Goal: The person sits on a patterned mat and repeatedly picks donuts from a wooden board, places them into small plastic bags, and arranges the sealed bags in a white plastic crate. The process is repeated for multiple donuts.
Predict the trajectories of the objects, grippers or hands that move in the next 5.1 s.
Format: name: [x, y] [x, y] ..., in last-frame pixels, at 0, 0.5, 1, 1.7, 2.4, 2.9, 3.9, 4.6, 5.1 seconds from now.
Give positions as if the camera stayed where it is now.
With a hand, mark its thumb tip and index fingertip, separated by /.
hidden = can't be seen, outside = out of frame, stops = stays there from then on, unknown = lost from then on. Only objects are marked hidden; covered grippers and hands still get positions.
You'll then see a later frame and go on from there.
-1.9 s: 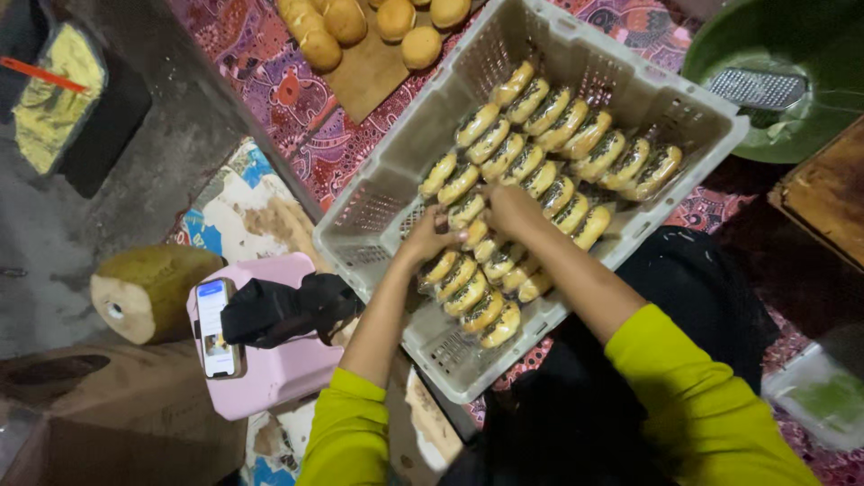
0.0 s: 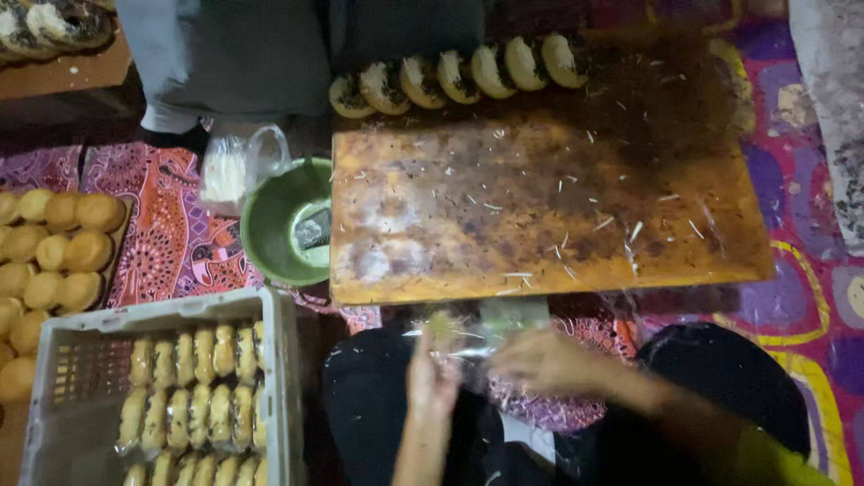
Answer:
chocolate and cheese topped donut: [564, 61] [596, 86] [595, 213] [499, 389] outside outside [451, 468] [554, 333] [594, 325]
small clear plastic bag with green print: [456, 340] [411, 361] [456, 317] [480, 366] [534, 485] outside [454, 470] [552, 333] [594, 325]
small clear plastic bag with green print: hidden hidden hidden [420, 353] [420, 353] [420, 353] [420, 353] [428, 340] [479, 417]
left hand: [425, 330]/[438, 317] [370, 350]/[392, 337] [420, 317]/[446, 303] [483, 361]/[481, 337] [526, 466]/[542, 457] outside/[521, 475] [410, 444]/[422, 442] [436, 381]/[429, 347] [490, 464]/[463, 426]
right hand: [500, 374]/[480, 364] [587, 108]/[665, 60] [568, 232]/[664, 173] [521, 422]/[611, 357] [555, 482]/[528, 446] outside/[526, 474] [478, 420]/[465, 419] [569, 329]/[584, 319] [485, 393]/[473, 390]

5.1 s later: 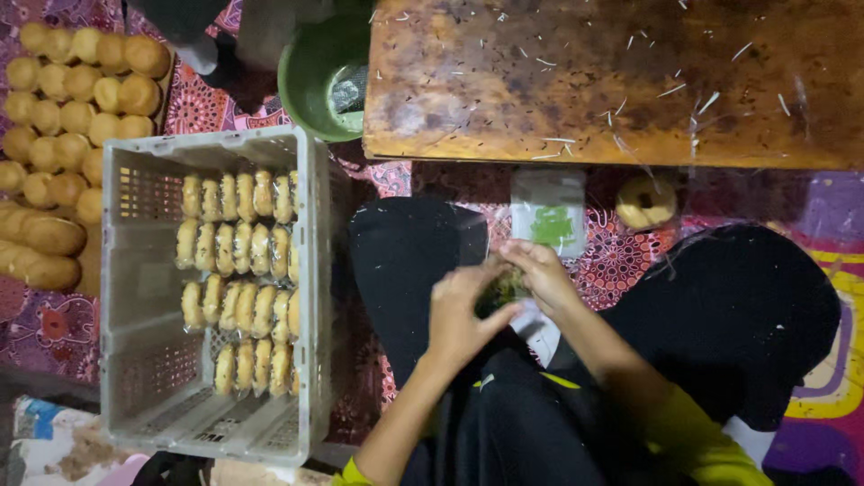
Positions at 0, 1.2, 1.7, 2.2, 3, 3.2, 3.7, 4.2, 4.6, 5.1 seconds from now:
chocolate and cheese topped donut: outside outside outside [597, 36] [555, 229] [539, 221] [526, 268] [494, 360] [461, 312] [508, 251]
small clear plastic bag with green print: [497, 277] [413, 211] [399, 213] [450, 143] [483, 170] [495, 184] [529, 253] [506, 357] [465, 312] [508, 252]
left hand: [505, 302]/[483, 267] [354, 196]/[382, 181] [352, 193]/[380, 180] [386, 141]/[421, 118] [505, 204]/[472, 163] [504, 193]/[515, 174] [511, 245]/[507, 219] [499, 330]/[519, 319] [433, 273]/[452, 276] [491, 294]/[486, 278]
right hand: [507, 249]/[494, 249] outside [612, 18]/outside [574, 89]/outside [543, 269]/[696, 191] [540, 253]/[673, 156] [553, 220]/[549, 210] [578, 290]/[577, 234] [485, 266]/[473, 266] [530, 259]/[527, 245]

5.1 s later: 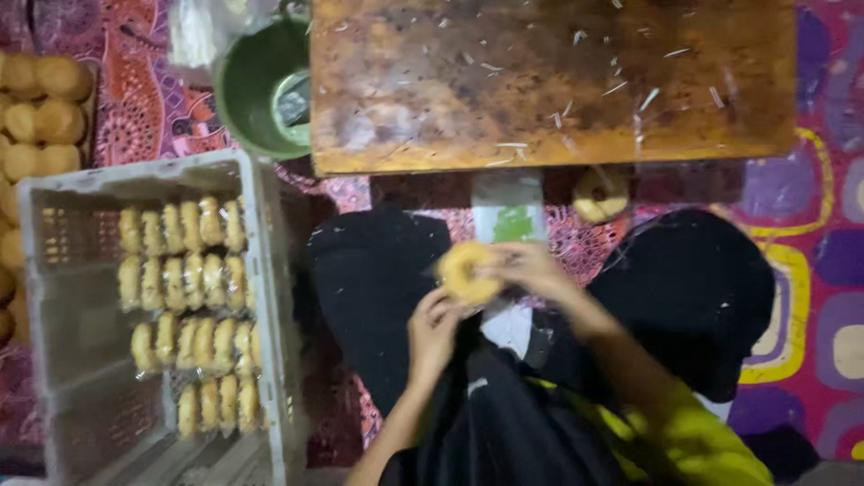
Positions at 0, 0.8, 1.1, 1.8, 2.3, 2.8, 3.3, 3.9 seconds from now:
chocolate and cheese topped donut: [599, 194] [128, 362] [101, 429] [110, 406] stops
chocolate and cheese topped donut: [470, 273] [150, 377] [123, 426] [131, 403] stops
chocolate and cheese topped donut: outside outside outside outside outside outside [491, 37] [441, 208]
small clear plastic bag with green print: [599, 194] [128, 362] [101, 429] [110, 406] stops
small clear plastic bag with green print: [470, 273] [147, 379] [122, 427] [131, 403] stops
small clear plastic bag with green print: [509, 216] [509, 216] [509, 216] [500, 234] [441, 231] [345, 236] [404, 184] [431, 202]
left hand: [458, 316]/[451, 300] [211, 372]/[120, 354] [148, 400]/[92, 406] [484, 244]/[469, 202] [382, 213]/[400, 206] [303, 214]/[326, 199] [352, 179]/[375, 158] [433, 208]/[434, 194]
right hand: [492, 278]/[488, 262] [550, 266]/[540, 223] [548, 261]/[546, 232] [482, 215]/[494, 208] [450, 284]/[420, 244] outside [478, 78]/outside [454, 249]/[529, 149]

